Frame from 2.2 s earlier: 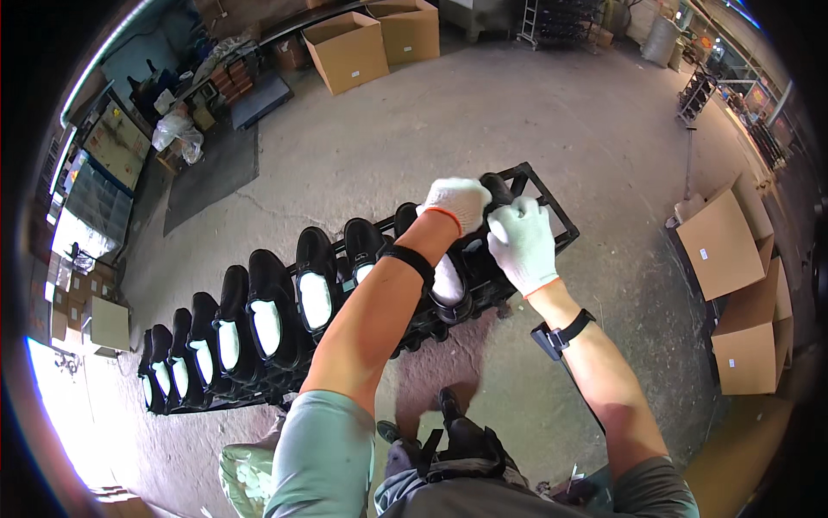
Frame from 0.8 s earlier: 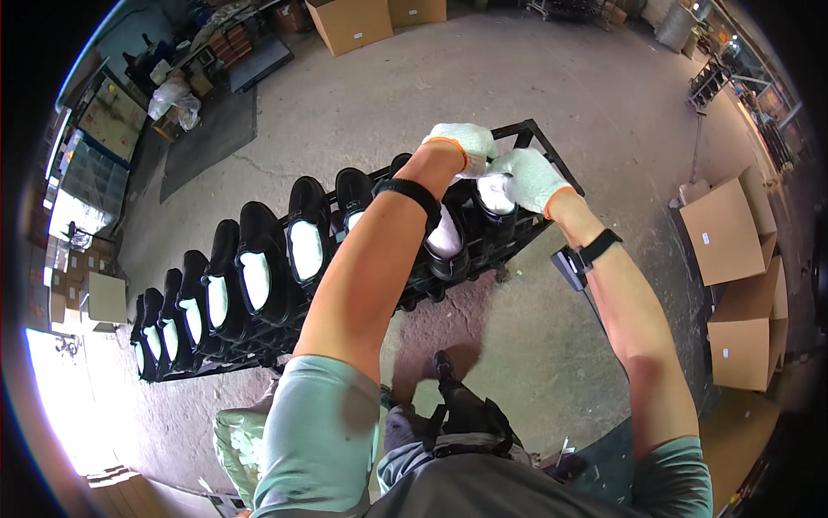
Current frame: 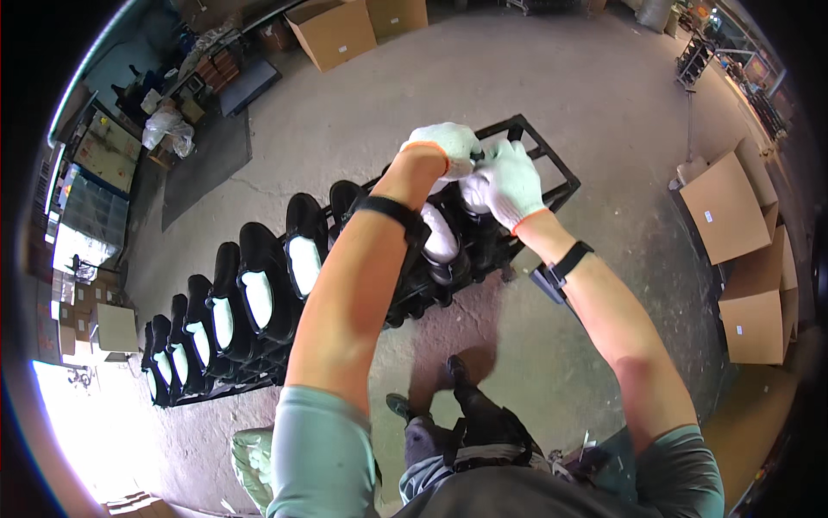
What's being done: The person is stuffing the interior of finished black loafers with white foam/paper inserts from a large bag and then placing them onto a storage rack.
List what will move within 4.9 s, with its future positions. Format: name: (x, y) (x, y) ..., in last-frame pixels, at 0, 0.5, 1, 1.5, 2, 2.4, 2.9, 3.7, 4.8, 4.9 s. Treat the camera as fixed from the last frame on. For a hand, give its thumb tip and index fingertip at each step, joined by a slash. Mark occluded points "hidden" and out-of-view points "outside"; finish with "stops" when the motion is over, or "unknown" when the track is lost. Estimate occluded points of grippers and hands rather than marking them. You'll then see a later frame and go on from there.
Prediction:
white foam shoe insert: hidden (539, 299) (577, 246) (530, 187) (525, 211) hidden hidden hidden hidden hidden
white foam shoe insert: hidden hidden hidden hidden hidden hidden hidden (286, 474) (231, 379) (230, 379)
white foam shoe insert: hidden hidden hidden hidden hidden hidden hidden (316, 495) (264, 451) (264, 451)
left hand: (465, 165)/(473, 159) (524, 262)/(525, 253) (548, 223)/(541, 210) (527, 239)/(522, 232) (524, 249)/(519, 238) (476, 385)/(475, 374) (322, 489)/(312, 494) (325, 492)/(318, 493) (281, 452)/(270, 446) (280, 451)/(269, 445)
right hand: (476, 174)/(481, 175) (533, 321)/(530, 259) (572, 259)/(585, 240) (535, 204)/(528, 189) (519, 218)/(516, 209) (584, 214)/(580, 207) (377, 435)/(372, 431) (289, 476)/(282, 472) (225, 388)/(230, 377) (225, 388)/(229, 376)

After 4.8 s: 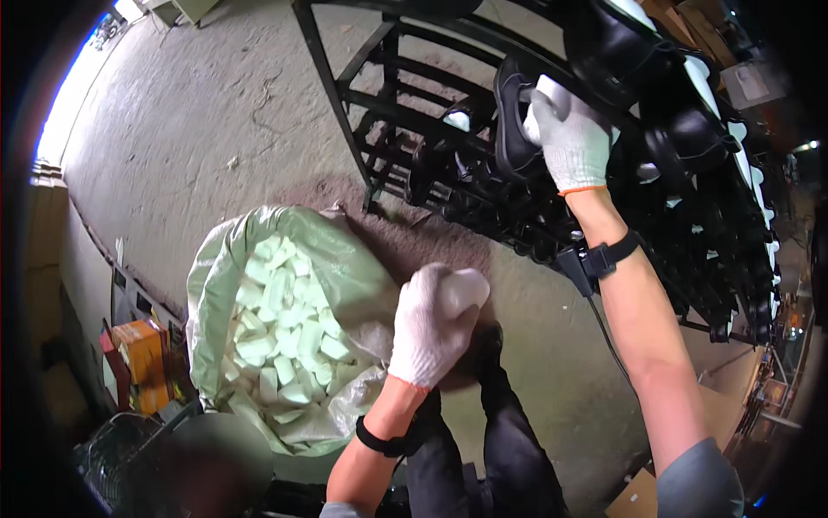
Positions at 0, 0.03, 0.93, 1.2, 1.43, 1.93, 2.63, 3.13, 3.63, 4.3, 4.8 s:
white foam shoe insert: (546, 104) (548, 103) (528, 117) stops
white foam shoe insert: (462, 291) (459, 289) (456, 276) (538, 277) (610, 235) (601, 153) (589, 169) (602, 166) stops
white foam shoe insert: hidden hidden hidden hidden hidden hidden hidden (544, 295) (657, 280) (644, 191) (645, 219)
left hand: (470, 314)/(451, 281) (466, 309)/(445, 276) (480, 296)/(444, 259) (533, 299)/(545, 267) (556, 279)/(577, 250) (517, 323)/(529, 293) (577, 269)/(570, 231) (547, 280)/(537, 254) (656, 292)/(670, 260) (569, 353)/(591, 332) (374, 362)/(368, 345)
right hand: (527, 96)/(544, 98) (530, 95)/(549, 97) (556, 173)/(560, 146) (549, 273)/(549, 238) (640, 223)/(640, 201) (598, 144)/(605, 148) (597, 165)/(596, 155) (610, 159)/(611, 156) (666, 266)/(633, 263) (642, 188)/(651, 181) (644, 204)/(648, 196)

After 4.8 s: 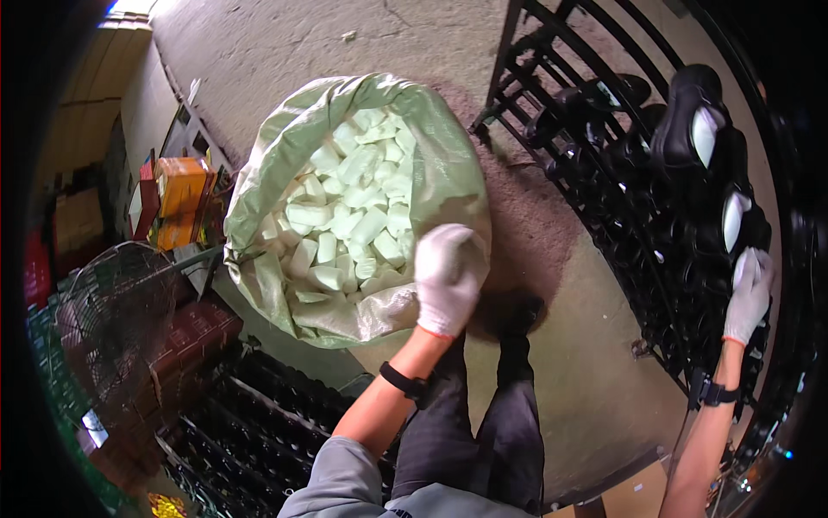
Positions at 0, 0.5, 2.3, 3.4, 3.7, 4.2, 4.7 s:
white foam shoe insert: (745, 268) (742, 250) (755, 251) stops
white foam shoe insert: hidden hidden (729, 396) (755, 292) stops
white foam shoe insert: hidden hidden (710, 406) (727, 348) (733, 347) (765, 349) (753, 336)
left hand: (459, 256)/(466, 235) (389, 217)/(364, 206) (698, 411)/(728, 389) (717, 346)/(731, 332) (720, 346)/(743, 329) (739, 368)/(763, 348) (691, 381)/(709, 367)
right hand: (751, 255)/(753, 252) (751, 243)/(749, 242) (740, 387)/(739, 370) (763, 282)/(759, 279) (772, 314)/(769, 312) (777, 356)/(780, 351) (755, 334)/(759, 326)

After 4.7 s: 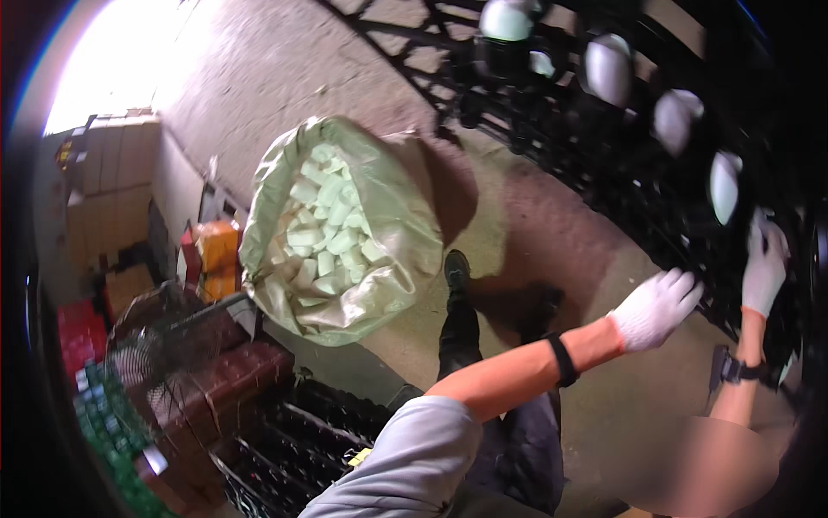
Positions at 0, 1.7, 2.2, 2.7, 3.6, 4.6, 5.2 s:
white foam shoe insert: hidden (595, 226) hidden hidden (783, 229) stops
white foam shoe insert: hidden hidden (715, 351) (709, 332) (790, 348) hidden hidden
white foam shoe insert: hidden hidden (686, 384) (688, 366) (751, 392) (763, 332) (795, 349)
left hand: (671, 311)/(690, 285) (363, 178)/(360, 165) (675, 388)/(700, 368) (679, 374)/(700, 346) (746, 384)/(765, 376) (764, 351)/(764, 324) (779, 368)/(784, 348)
right hand: (759, 226)/(763, 214) (607, 238)/(628, 220) (806, 264)/(812, 261) (787, 239)/(785, 235) (795, 356)/(798, 339) (790, 340)/(805, 325) (805, 343)/(808, 336)

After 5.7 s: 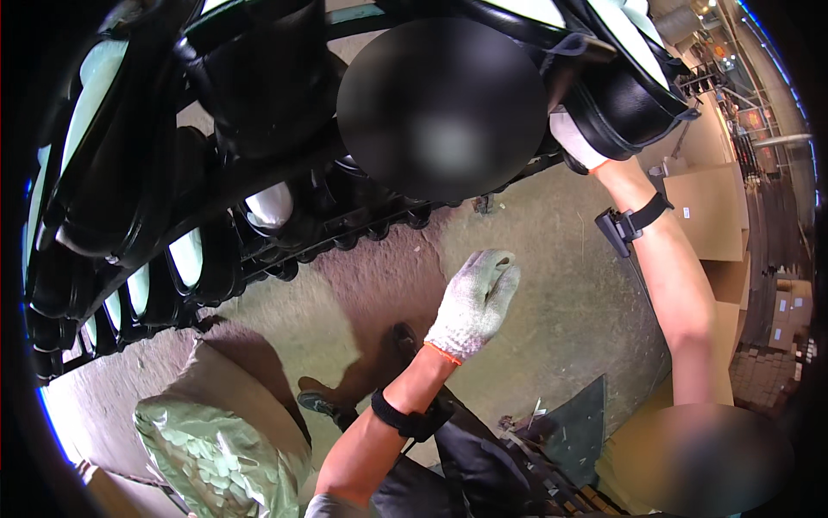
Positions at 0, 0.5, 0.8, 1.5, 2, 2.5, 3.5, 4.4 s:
white foam shoe insert: (559, 124) (524, 126) (502, 128) hidden hidden hidden hidden hidden
white foam shoe insert: hidden hidden hidden hidden hidden (193, 462) (142, 331) (150, 328)
white foam shoe insert: hidden hidden hidden hidden hidden (200, 475) (198, 430) (199, 386)
left hand: (510, 276)/(508, 258) (498, 291)/(492, 271) (532, 215)/(523, 196) (311, 436)/(305, 427) (225, 461)/(214, 460) (195, 483)/(189, 465) (186, 440)/(183, 428) (184, 404)/(158, 386)
right hand: (549, 100)/(546, 86) (511, 121)/(505, 104) (491, 129)/(489, 106) (510, 221)/(522, 188) (208, 465)/(196, 456) (196, 467)/(182, 454) (134, 331)/(139, 319) (175, 396)/(165, 368)

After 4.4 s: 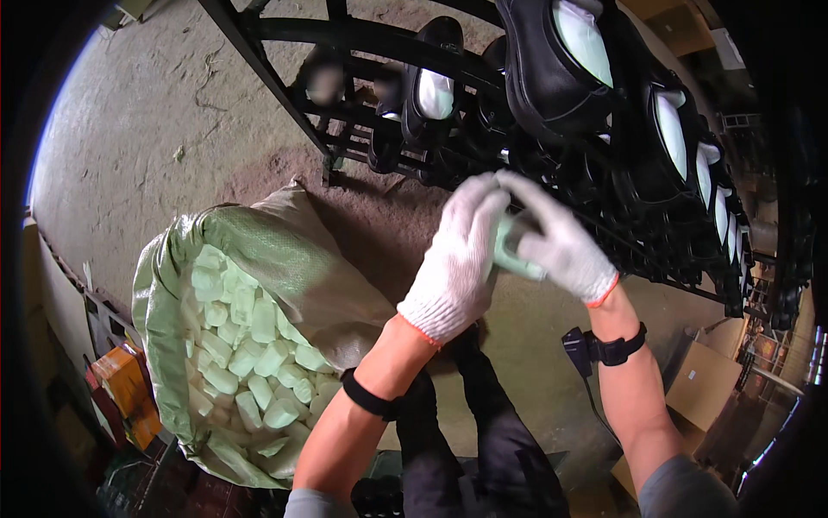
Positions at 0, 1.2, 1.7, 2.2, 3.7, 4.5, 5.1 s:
white foam shoe insert: (514, 247) (524, 118) (522, 121) (502, 118) stops
white foam shoe insert: hidden hidden hidden hidden (574, 162) (567, 115) (548, 145)
white foam shoe insert: hidden hidden hidden hidden (504, 286) (506, 274) (530, 262)
white foam shoe insert: hidden hidden hidden (259, 364) (462, 263) (481, 245) (480, 249)
left hand: (488, 256)/(499, 191) (281, 338)/(254, 333) (286, 351)/(262, 344) (272, 371)/(260, 372) (516, 313)/(493, 278) (528, 309)/(513, 259) (534, 294)/(519, 261)
right hand: (521, 238)/(506, 179) (501, 113)/(512, 105) (484, 133)/(499, 114) (264, 300)/(268, 283) (601, 149)/(597, 146) (566, 116)/(572, 106) (574, 225)/(593, 194)

